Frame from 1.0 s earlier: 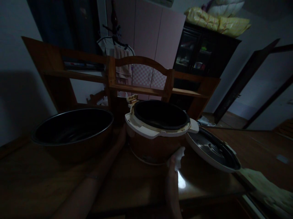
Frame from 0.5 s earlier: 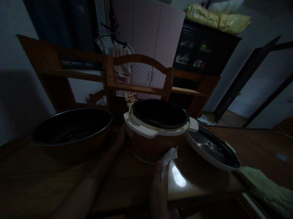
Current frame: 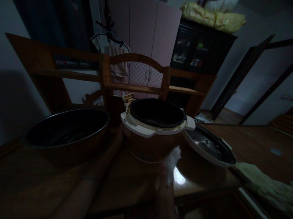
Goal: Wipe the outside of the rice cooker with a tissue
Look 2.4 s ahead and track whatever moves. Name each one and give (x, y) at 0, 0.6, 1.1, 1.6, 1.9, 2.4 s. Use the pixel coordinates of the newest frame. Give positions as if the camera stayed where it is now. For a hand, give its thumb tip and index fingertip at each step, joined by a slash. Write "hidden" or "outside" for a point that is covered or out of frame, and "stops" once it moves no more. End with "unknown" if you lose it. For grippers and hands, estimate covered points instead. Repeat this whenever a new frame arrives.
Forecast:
white tissue: (173, 161) (175, 154) (173, 164) (180, 152) (166, 157) (157, 167)
right hand: (160, 166)/(162, 153) (169, 157)/(173, 146) (166, 173)/(172, 159) (179, 155)/(178, 148) (156, 162)/(169, 146) (148, 179)/(156, 157)

